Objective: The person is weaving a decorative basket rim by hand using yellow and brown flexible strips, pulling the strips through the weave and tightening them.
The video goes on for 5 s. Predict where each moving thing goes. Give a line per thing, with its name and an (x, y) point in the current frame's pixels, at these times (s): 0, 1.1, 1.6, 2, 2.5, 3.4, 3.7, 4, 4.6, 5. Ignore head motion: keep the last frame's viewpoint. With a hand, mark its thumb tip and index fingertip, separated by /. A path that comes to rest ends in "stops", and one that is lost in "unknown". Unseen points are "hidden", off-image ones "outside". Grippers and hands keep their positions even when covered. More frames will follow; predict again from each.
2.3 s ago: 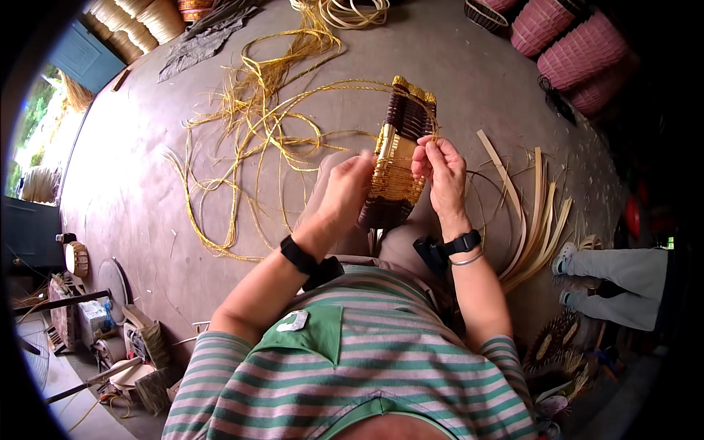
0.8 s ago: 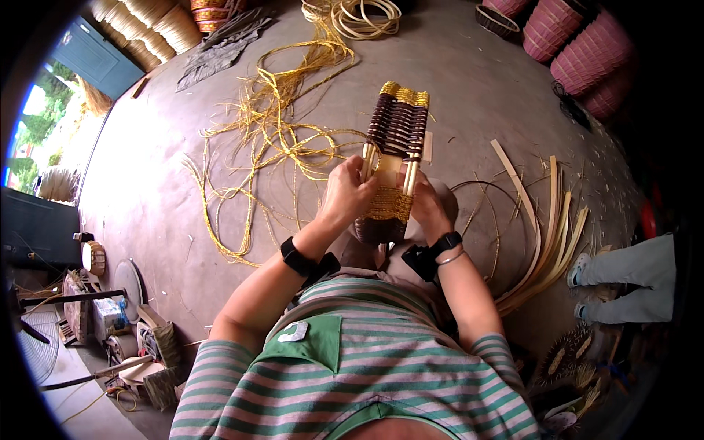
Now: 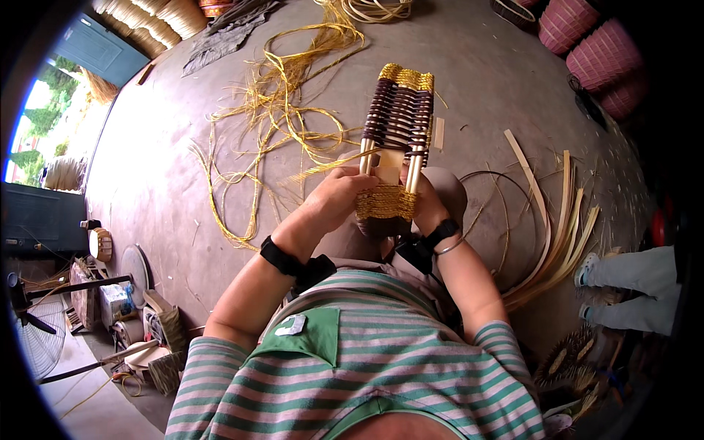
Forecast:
twisted gold weaving strand: (332, 164) (489, 198) (456, 180) (441, 160) (450, 166) (411, 185) (413, 192) (443, 157) (487, 178) (472, 179)
left hand: (376, 181)/(384, 179) (380, 171)/(387, 168) (383, 183)/(390, 171) (382, 183)/(393, 168) (380, 181)/(388, 170) (378, 190)/(398, 174) (388, 189)/(402, 180) (379, 163)/(385, 166) (392, 139)/(400, 146) (391, 160)/(400, 164)
right hand: (401, 168)/(385, 167) (568, 234)/(568, 247) (430, 175)/(417, 173) (429, 162)/(419, 162) (452, 170)/(443, 183) (437, 188)/(440, 180) (421, 200)/(417, 195) (450, 190)/(460, 188) (592, 265)/(597, 258) (516, 228)/(511, 227)

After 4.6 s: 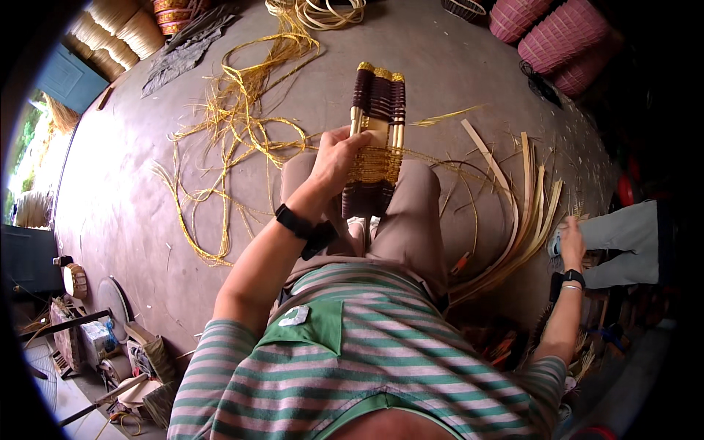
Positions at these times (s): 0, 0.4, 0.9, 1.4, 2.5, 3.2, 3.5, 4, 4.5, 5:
brown and gold woven basket: (375, 139) (373, 152) (377, 151) (377, 153) (372, 145) (373, 147) (373, 147) (381, 149) (385, 142) (384, 143)
twisted gold weaving strand: (451, 165) (442, 164) (419, 176) (420, 169) (388, 169) (384, 167) (389, 163) (392, 160) (400, 163) (387, 163)
left hand: (366, 133)/(373, 139) (367, 153)/(374, 157) (369, 156)/(378, 160) (367, 160)/(376, 163) (363, 164)/(371, 162) (359, 166)/(381, 171) (360, 170)/(384, 174) (380, 173)/(385, 171) (385, 171)/(392, 174) (383, 170)/(388, 168)
right hand: (564, 230)/(567, 223) (489, 202)/(484, 203) (427, 172)/(416, 175) (412, 168)/(406, 182) (384, 154)/(365, 153) (393, 157)/(383, 155) (394, 158)/(397, 165) (394, 157)/(399, 166) (399, 165)/(404, 171) (391, 169)/(398, 169)

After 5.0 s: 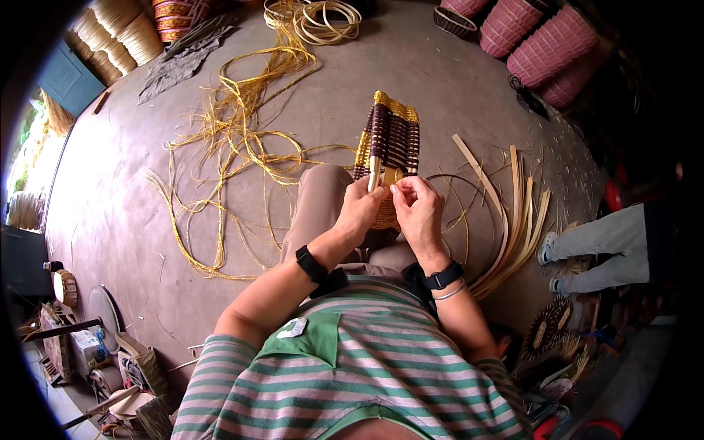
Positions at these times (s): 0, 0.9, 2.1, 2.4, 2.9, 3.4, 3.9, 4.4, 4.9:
brown and gold woven basket: (389, 163) (388, 163) (388, 166) (386, 167) (382, 168) (383, 166) (379, 172) (377, 170) (378, 166)
twisted gold weaving strand: (393, 181) (391, 183) (373, 180) (363, 183) (274, 181) (289, 171) (305, 186) (310, 171) (314, 165)
left hand: (388, 188)/(392, 186) (384, 188)/(391, 185) (370, 177)/(376, 179) (362, 171)/(374, 176) (177, 155)/(170, 168) (287, 184)/(300, 184) (347, 180)/(364, 185) (346, 166)/(352, 179) (340, 164)/(351, 173)
right hand: (396, 188)/(402, 187) (392, 195)/(395, 193) (384, 198)/(382, 192) (384, 196)/(380, 189) (384, 197)/(385, 190) (381, 183)/(384, 186) (408, 175)/(410, 177) (406, 181)/(391, 188) (379, 176)/(376, 176)

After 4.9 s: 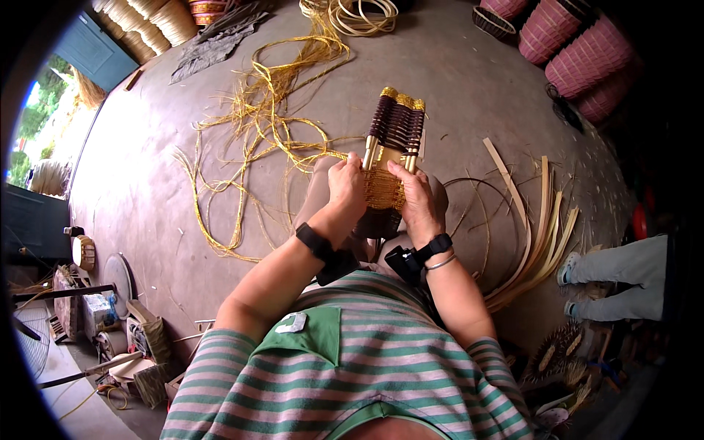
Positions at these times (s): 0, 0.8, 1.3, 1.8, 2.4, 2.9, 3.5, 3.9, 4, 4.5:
brown and gold woven basket: (391, 159) (380, 164) (379, 162) (376, 161) (392, 152) (391, 163) (388, 165) (382, 162) (384, 159) (381, 153)
twisted gold weaving strand: (324, 154) (306, 176) (297, 180) (291, 189) (314, 174) (375, 75) (383, 90) (321, 113) (320, 112) (339, 103)
left hand: (352, 154)/(363, 165) (351, 175)/(360, 173) (353, 176)/(358, 171) (354, 181)/(353, 174) (368, 174)/(365, 172) (374, 174)/(374, 164) (374, 171)/(364, 171) (364, 171)/(351, 170) (361, 173)/(349, 172) (359, 174)/(347, 176)
right hand: (390, 170)/(388, 170) (402, 179)/(391, 182) (396, 169)/(396, 169) (365, 184)/(365, 180) (336, 168)/(339, 169) (424, 149)/(416, 154) (380, 122)/(383, 134) (410, 158)/(404, 161) (388, 177)/(381, 172) (372, 169)/(352, 166)

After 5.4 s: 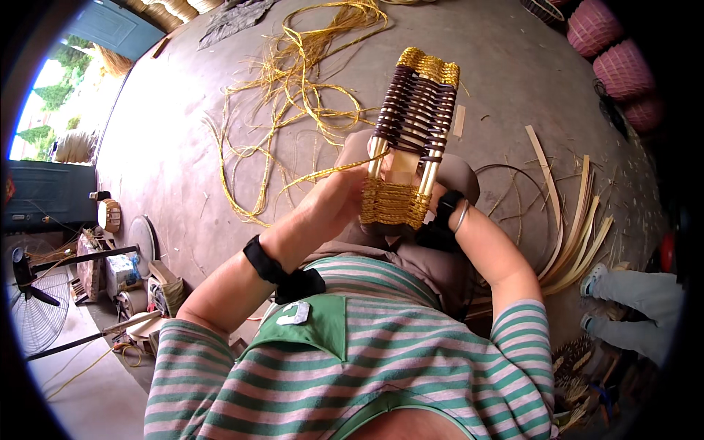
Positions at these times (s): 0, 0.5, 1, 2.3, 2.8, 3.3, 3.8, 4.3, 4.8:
brown and gold woven basket: (410, 141) (413, 145) (414, 145) (423, 149) (413, 152) stops
twisted gold weaving strand: (330, 170) (331, 172) (351, 171) (510, 214) (360, 175) (355, 162) (399, 95) (487, 99) (493, 91)
left hand: (373, 168)/(394, 171) (373, 169)/(392, 167) (378, 175)/(402, 176) (391, 183)/(415, 188) (375, 172)/(396, 179) (390, 180)/(374, 176) (391, 171)/(378, 162) (397, 167)/(395, 168) (398, 172)/(404, 165)
right hand: (389, 159)/(375, 162) (408, 149)/(393, 150) (447, 150)/(445, 146) (572, 206)/(569, 217) (425, 191)/(417, 194) (415, 196)/(406, 184) (406, 133)/(400, 147) (482, 165)/(468, 165) (480, 152)/(466, 152)

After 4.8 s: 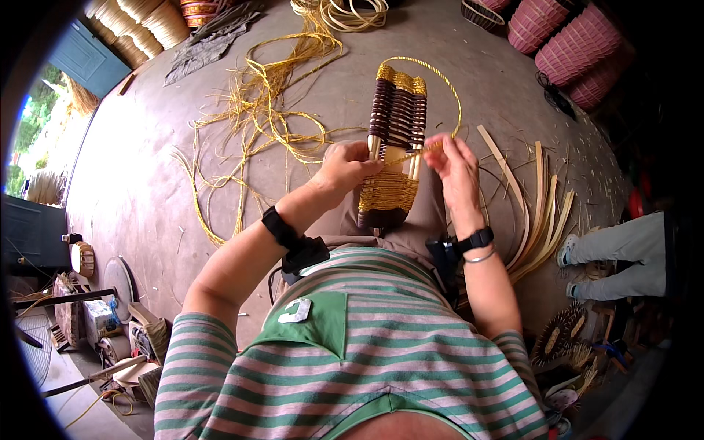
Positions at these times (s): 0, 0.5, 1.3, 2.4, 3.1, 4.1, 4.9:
brown and gold woven basket: (394, 147) (387, 147) (381, 145) (378, 141) (390, 151) (379, 153) (384, 154)
twisted gold weaving strand: (449, 86) (382, 88) (304, 146) (438, 170) (424, 196) (412, 192) (408, 186)
left hand: (381, 162)/(383, 158) (373, 157)/(360, 157) (359, 172)/(354, 177) (353, 141)/(358, 139) (379, 178)/(382, 177) (360, 171)/(363, 171) (372, 173)/(382, 165)
right hand: (446, 135)/(434, 138) (379, 114)/(385, 125) (376, 163)/(362, 164) (483, 165)/(481, 171) (432, 186)/(419, 195) (412, 178)/(399, 182) (399, 178)/(397, 165)

